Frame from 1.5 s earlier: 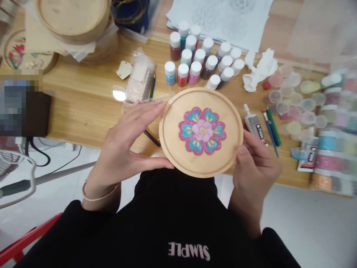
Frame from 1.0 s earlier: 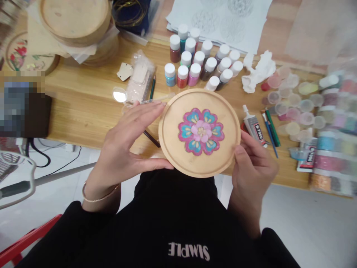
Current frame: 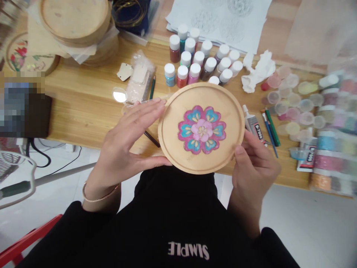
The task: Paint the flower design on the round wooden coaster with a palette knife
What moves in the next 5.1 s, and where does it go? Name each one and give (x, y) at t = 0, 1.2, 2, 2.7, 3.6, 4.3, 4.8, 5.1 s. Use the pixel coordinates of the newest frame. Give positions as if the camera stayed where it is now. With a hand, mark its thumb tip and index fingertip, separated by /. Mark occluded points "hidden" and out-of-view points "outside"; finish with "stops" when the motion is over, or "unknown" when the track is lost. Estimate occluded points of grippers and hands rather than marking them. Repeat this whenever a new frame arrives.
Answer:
left hand: (178, 165)/(178, 105) (176, 166)/(175, 108) (185, 153)/(182, 121) (183, 151)/(181, 123) (181, 153)/(180, 123) (181, 152)/(181, 122) (179, 146)/(180, 120) (180, 146)/(180, 120)
right hand: (234, 145)/(246, 130) (231, 143)/(237, 129) (228, 139)/(232, 129) (221, 141)/(223, 130) (221, 141)/(222, 129) (222, 142)/(222, 129) (218, 141)/(220, 128) (218, 141)/(220, 129)

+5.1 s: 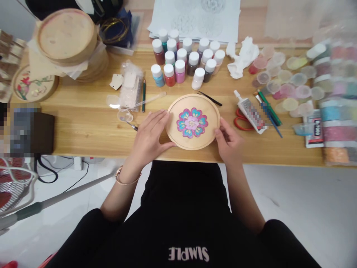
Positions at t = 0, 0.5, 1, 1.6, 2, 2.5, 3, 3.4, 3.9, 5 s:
left hand: (178, 141)/(173, 114) (180, 148)/(174, 115) (180, 146)/(174, 116) (180, 149)/(173, 115) (180, 150)/(173, 115) (180, 146)/(172, 116) (179, 145)/(174, 117) (178, 146)/(173, 117) (179, 149)/(173, 117) (179, 151)/(173, 116)
right hand: (215, 129)/(215, 118) (217, 128)/(216, 119) (219, 128)/(217, 119) (219, 128)/(216, 119) (219, 128)/(216, 119) (218, 129)/(217, 119) (217, 129)/(218, 118) (218, 129)/(218, 118) (221, 128)/(218, 119) (223, 126)/(221, 118)

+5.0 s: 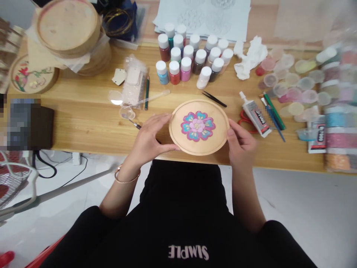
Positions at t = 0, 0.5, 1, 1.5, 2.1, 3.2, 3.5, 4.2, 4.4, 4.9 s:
round wooden coaster with pink and blue flower: (199, 127) (201, 125) (200, 123) (200, 123) (196, 124) (195, 128) (196, 128) (197, 126) (197, 126) (193, 122)
left hand: (182, 152)/(177, 115) (181, 152)/(176, 115) (181, 151)/(176, 113) (182, 149)/(178, 113) (181, 150)/(174, 112) (178, 152)/(172, 116) (179, 153)/(173, 117) (179, 153)/(173, 116) (178, 154)/(172, 116) (173, 151)/(166, 113)

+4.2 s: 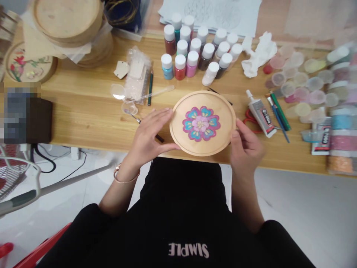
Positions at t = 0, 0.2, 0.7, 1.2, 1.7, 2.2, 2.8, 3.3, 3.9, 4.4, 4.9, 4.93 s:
round wooden coaster with pink and blue flower: (202, 124) (202, 124) (199, 119) (200, 118) (201, 122) (197, 125) (196, 123) (195, 121) (191, 115) (195, 115) (191, 122) (191, 122)
left hand: (183, 151)/(179, 113) (182, 152)/(178, 113) (178, 149)/(171, 110) (178, 148)/(172, 108) (181, 151)/(178, 109) (181, 150)/(177, 111) (178, 153)/(174, 111) (176, 149)/(172, 111) (172, 143)/(166, 107) (174, 143)/(168, 108) (175, 148)/(169, 109) (175, 148)/(169, 109)
right hand: (232, 130)/(234, 120) (233, 130)/(234, 119) (232, 128)/(235, 113) (233, 127)/(236, 113) (231, 128)/(232, 119) (224, 127)/(223, 120) (224, 130)/(225, 120) (223, 128)/(224, 117) (220, 128)/(225, 114) (224, 129)/(229, 115) (219, 126)/(219, 118) (219, 126)/(220, 118)

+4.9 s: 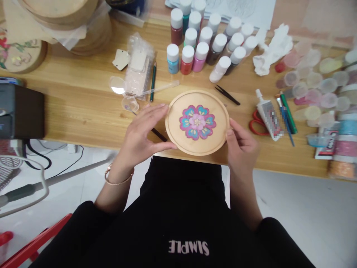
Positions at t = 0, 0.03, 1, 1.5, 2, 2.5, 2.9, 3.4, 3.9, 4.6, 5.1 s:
round wooden coaster with pink and blue flower: (197, 123) (198, 123) (198, 125) (197, 125) (201, 122) (204, 120) (207, 119) (201, 124) (200, 125) (203, 120) (205, 119)
right hand: (227, 128)/(226, 119) (227, 128)/(226, 119) (226, 129)/(225, 121) (226, 130)/(227, 120) (232, 132)/(235, 119) (237, 135)/(242, 119) (241, 136)/(248, 118) (234, 131)/(235, 120) (231, 131)/(230, 120) (232, 132)/(235, 120) (235, 133)/(241, 118)

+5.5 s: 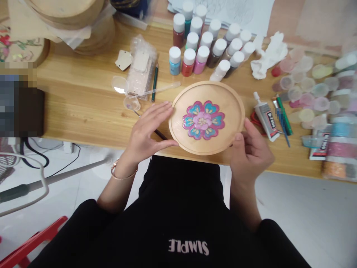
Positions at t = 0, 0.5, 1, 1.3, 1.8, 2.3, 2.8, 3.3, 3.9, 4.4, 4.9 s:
round wooden coaster with pink and blue flower: (206, 118) (204, 121) (200, 127) (202, 125) (198, 125) (200, 124) (208, 123) (209, 121) (201, 123) stops
left hand: (181, 148)/(179, 108) (180, 151)/(179, 109) (181, 155)/(180, 111) (184, 156)/(185, 110) (183, 157)/(184, 111) (180, 152)/(177, 111) (182, 152)/(180, 112) (182, 151)/(180, 111) (187, 151)/(183, 109) (188, 152)/(183, 110) (181, 147)/(180, 110)
right hand: (235, 135)/(244, 119) (234, 133)/(239, 120) (228, 133)/(228, 124) (229, 133)/(230, 123) (224, 132)/(224, 124) (229, 131)/(231, 122) (239, 134)/(247, 119) (240, 134)/(247, 120) (226, 131)/(226, 123) (225, 131)/(225, 123) (223, 129)/(224, 122)

